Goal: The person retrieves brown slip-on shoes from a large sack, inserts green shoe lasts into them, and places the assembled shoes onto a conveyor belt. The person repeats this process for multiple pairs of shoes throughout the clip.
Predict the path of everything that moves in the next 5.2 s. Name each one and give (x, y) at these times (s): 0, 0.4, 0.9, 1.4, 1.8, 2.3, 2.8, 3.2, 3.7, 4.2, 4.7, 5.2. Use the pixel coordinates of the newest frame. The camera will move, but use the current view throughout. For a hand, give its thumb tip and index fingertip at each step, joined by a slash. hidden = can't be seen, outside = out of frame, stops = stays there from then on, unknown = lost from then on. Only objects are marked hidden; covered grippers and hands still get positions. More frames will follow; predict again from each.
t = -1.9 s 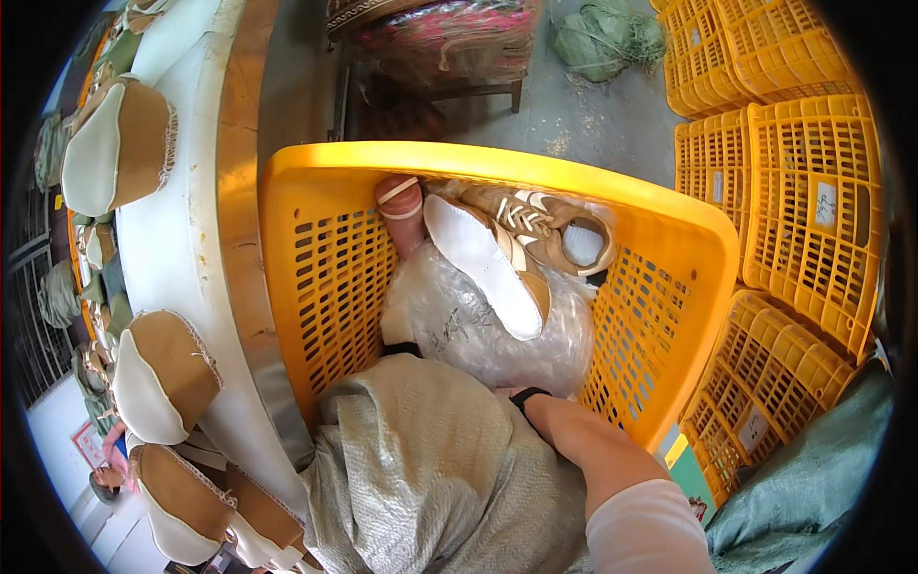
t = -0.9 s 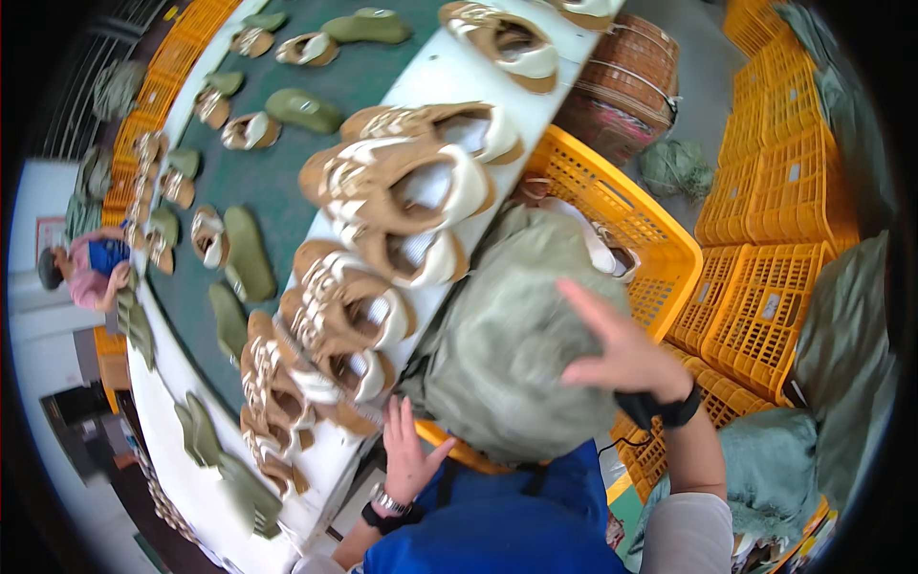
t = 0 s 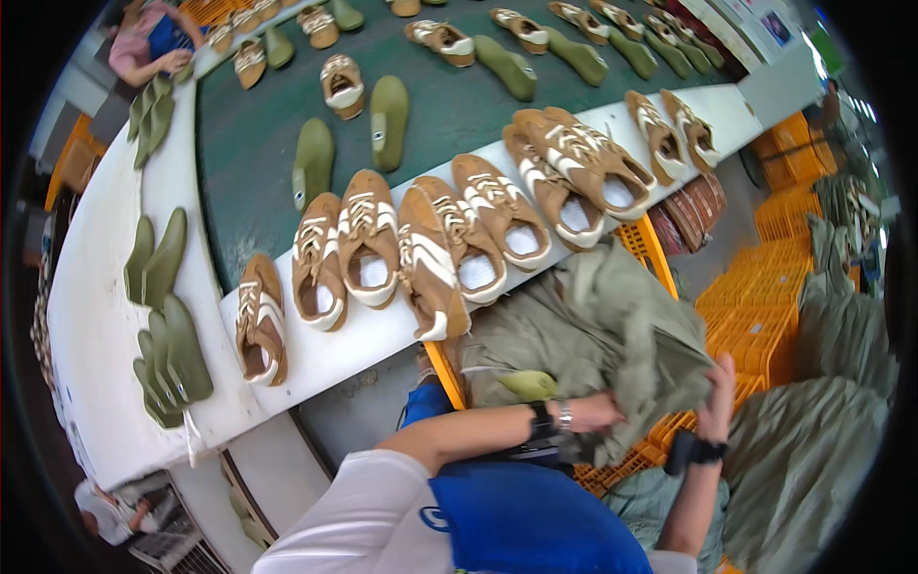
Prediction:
grey-green woven sack: (595, 344) (627, 340) (557, 332) (558, 325) (548, 329) (554, 326) (525, 369) stops
brown sneaker with white stripes: (621, 282) (621, 282) (621, 282) (621, 282) (621, 282) (625, 282) (727, 360) (647, 438) (175, 372) (119, 371) (107, 351) (108, 369)
brown sneaker with white stripes: (621, 307) (621, 307) (621, 307) (621, 307) (612, 307) (630, 322) (728, 392) (685, 410) (474, 324) (141, 332) (150, 334) hidden
left hand: (628, 418)/(639, 399) (721, 426)/(727, 416) (583, 398)/(597, 353) (567, 348)/(578, 344) (540, 373)/(553, 365) (556, 363)/(574, 351) (629, 421)/(643, 356) (550, 473)/(565, 379) (227, 452)/(219, 352) (171, 435)/(168, 369) (135, 367)/(140, 347) (116, 384)/(111, 371)
right hand: (708, 377)/(715, 372) (763, 406)/(773, 390) (481, 410)/(465, 391) (615, 387)/(603, 371) (590, 306)/(602, 310) (607, 311)/(621, 303) (647, 420)/(674, 398) (589, 437)/(645, 402) (456, 388)/(471, 356) (174, 384)/(162, 335) (154, 379)/(132, 368) (254, 189)/(265, 170)

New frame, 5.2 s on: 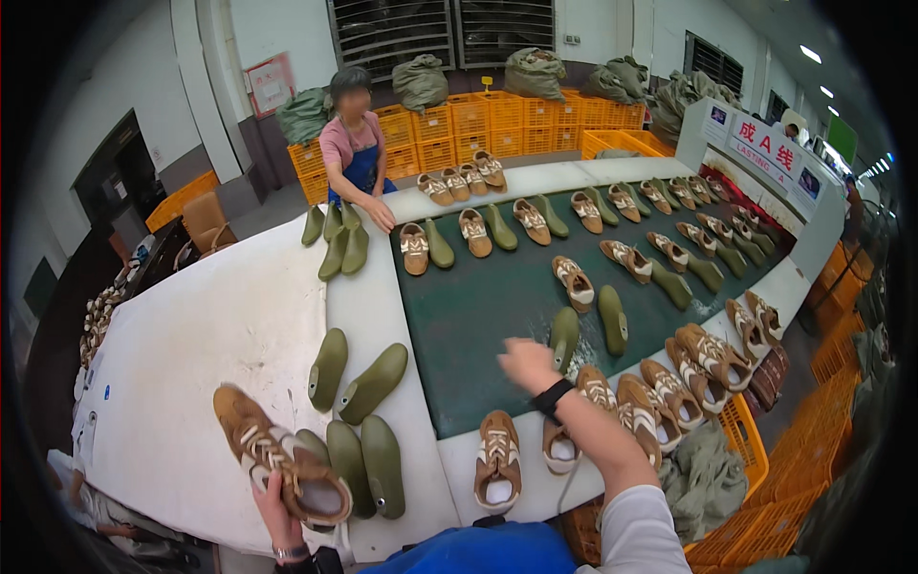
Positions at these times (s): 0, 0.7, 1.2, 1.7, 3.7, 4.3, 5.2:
brown sneaker with white stripes: (280, 456) (318, 480) (244, 394) (258, 469) (265, 475) (247, 377) (334, 291)
brown sneaker with white stripes: hidden hidden (275, 404) (288, 472) (301, 475) (284, 388) (336, 313)
brown sneaker with white stripes: (496, 459) (496, 459) (499, 459) (478, 313) (523, 296) stops
green shoe last: (564, 337) (535, 326) (558, 324) stops
green shoe last: (382, 465) (382, 465) (382, 465) (382, 465) (460, 429) (492, 369) (490, 362)
left hand: (276, 473)/(263, 456) (314, 502)/(295, 483) (272, 428)/(251, 411) (291, 504)/(269, 491) (304, 502)/(281, 489) (279, 423)/(260, 405) (342, 345)/(339, 319)
right hand: (502, 364)/(511, 351) (548, 362)/(549, 351) (500, 511)/(504, 499) (495, 362)/(493, 352) (457, 429)/(465, 431) (491, 399)/(506, 368) (497, 403)/(508, 374)

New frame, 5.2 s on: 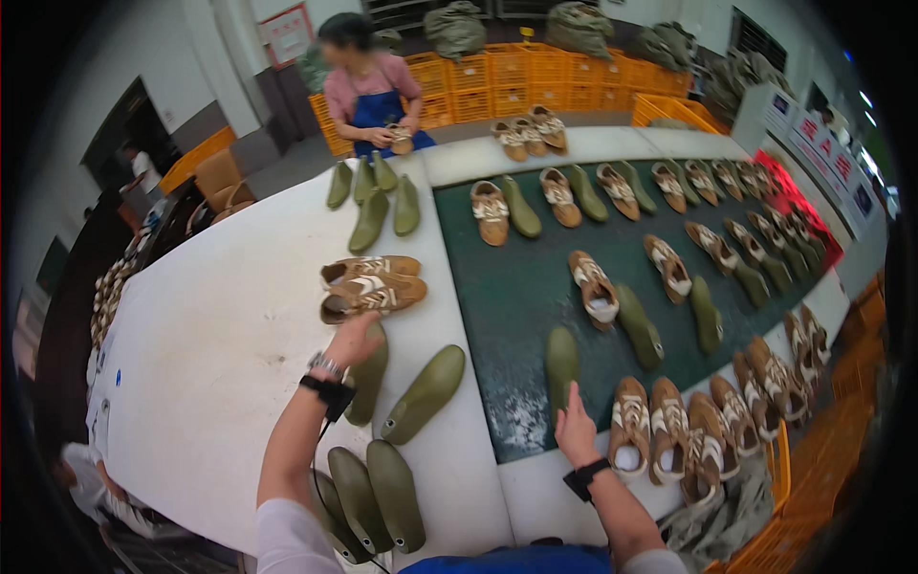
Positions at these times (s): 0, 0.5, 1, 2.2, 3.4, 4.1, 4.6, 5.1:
brown sneaker with white stripes: (628, 426) (628, 426) (628, 426) (564, 488) (524, 416) (563, 297) stops
green shoe last: (562, 373) (543, 350) (573, 337) (608, 345) stops
green shoe last: (425, 392) (446, 414) (483, 456) (480, 440) (480, 440) (489, 456) (517, 387) (513, 358)
left hand: (381, 342)/(377, 310) (449, 434)/(437, 406) (485, 482)/(472, 454) (560, 506)/(559, 481) (516, 479)/(513, 454) (504, 507)/(490, 471) (407, 528)/(378, 505) outside/(381, 552)
right hand: (560, 414)/(576, 383) (555, 384)/(562, 352) (580, 364)/(589, 339) (588, 502)/(585, 488) (544, 477)/(546, 463) (504, 494)/(498, 461) (533, 392)/(533, 371) (523, 418)/(515, 386)

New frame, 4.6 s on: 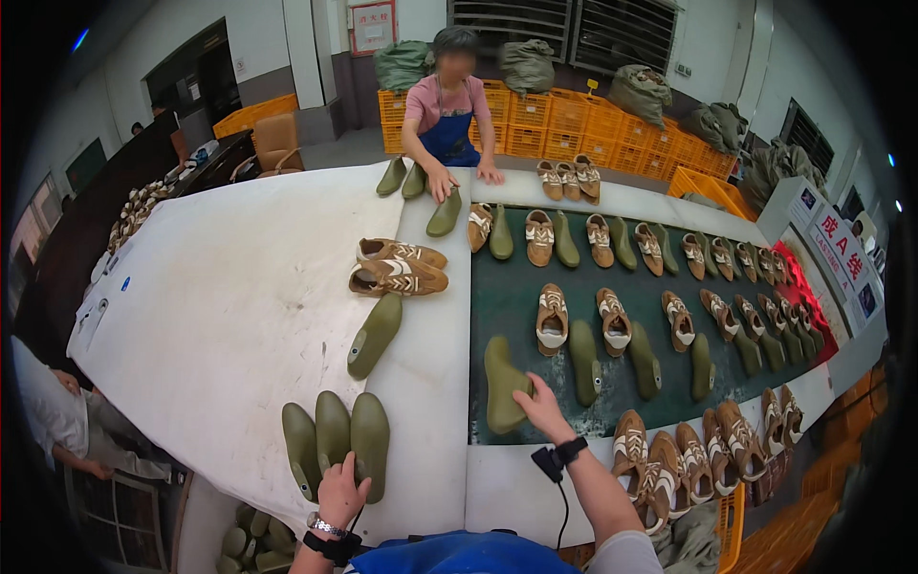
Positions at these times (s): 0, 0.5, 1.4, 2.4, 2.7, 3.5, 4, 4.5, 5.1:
brown sneaker with white stripes: (628, 452) (628, 452) (628, 452) (628, 452) (582, 477) (531, 513) (520, 512) (495, 504) (486, 465)
green shoe last: (503, 385) (505, 359) (537, 367) stops
green shoe last: (370, 443) (370, 443) (450, 451) (463, 455) stops
green shoe last: (333, 430) (335, 441) (416, 438) (428, 429) stops
green shoe last: (301, 449) (301, 449) (374, 458) (384, 461) stops
green shoe last: (374, 334) (374, 334) (374, 334) (357, 469) stops
left hand: (369, 484)/(350, 453) (348, 531)/(334, 505) (390, 469)/(380, 437) (358, 492)/(341, 480) (459, 495)/(454, 471) (517, 509)/(508, 499) (513, 502)/(511, 495) (506, 498)/(515, 493) (485, 466)/(490, 459)
right hand: (517, 390)/(521, 373) (502, 412)/(502, 382) (434, 483)/(437, 449) (578, 476)/(593, 464) (556, 505)/(563, 499) (531, 515)/(531, 501) (533, 512)/(526, 502) (523, 495)/(528, 487) (492, 508)/(497, 492)

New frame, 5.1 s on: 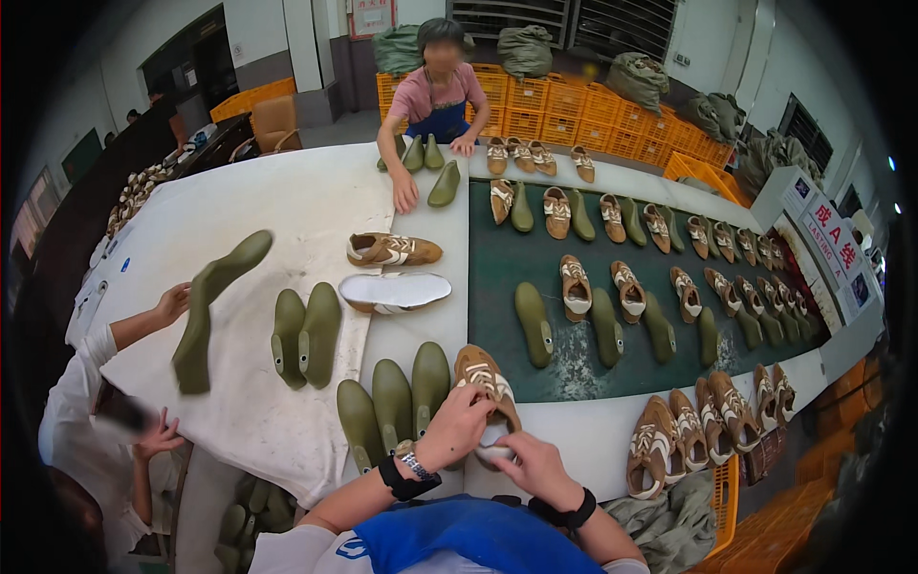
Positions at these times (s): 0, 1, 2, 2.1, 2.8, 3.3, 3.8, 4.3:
brown sneaker with white stripes: (489, 402) (512, 274) (525, 284) stops
brown sneaker with white stripes: (651, 446) (651, 446) (580, 431) (538, 421) (512, 419) (509, 436) (502, 429) (564, 435)
green shoe last: (430, 387) (468, 396) (474, 421) (474, 421) (474, 421) (474, 421) (474, 421) (465, 408)
left hand: (485, 417)/(490, 410) (460, 454)/(448, 426) (510, 461)/(514, 408) (516, 457)/(520, 397) (490, 448)/(504, 415) (506, 469)/(512, 469) (485, 439)/(488, 425) (464, 449)/(466, 425)
right hand: (493, 460)/(498, 444) (510, 311)/(509, 292) (583, 433)/(601, 417) (548, 424)/(567, 404) (529, 443)/(540, 427) (547, 436)/(547, 427) (511, 452)/(502, 437) (574, 454)/(567, 446)

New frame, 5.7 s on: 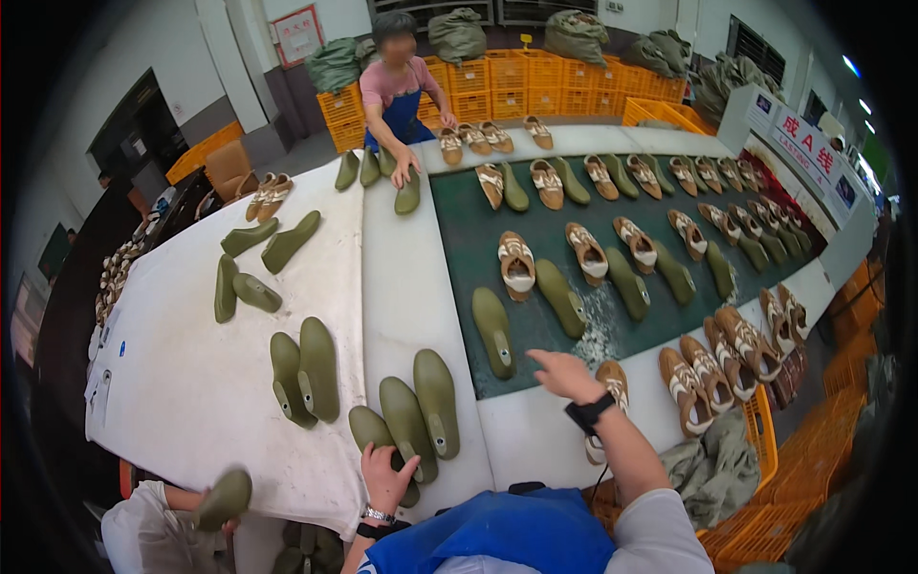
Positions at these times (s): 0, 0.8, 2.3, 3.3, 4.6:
brown sneaker with white stripes: (608, 406) (552, 392) (482, 305) stops
brown sneaker with white stripes: (684, 389) (684, 389) (679, 384) (542, 449) (544, 434)
brown sneaker with white stripes: (706, 373) (706, 373) (710, 372) (574, 417) (590, 416)
green shoe last: (436, 402) (436, 400) (431, 403) (450, 377) (460, 397)
green shoe last: (377, 445) (374, 444) (375, 446) (388, 428) (394, 430)
left hand: (415, 461)/(394, 451) (453, 472)/(453, 448) (396, 456)/(383, 449) (409, 455)/(377, 427) (539, 443)/(539, 434)
right hand: (541, 375)/(532, 349) (553, 436)/(557, 420) (693, 382)/(702, 361) (448, 425)/(442, 389) (570, 449)/(573, 428)

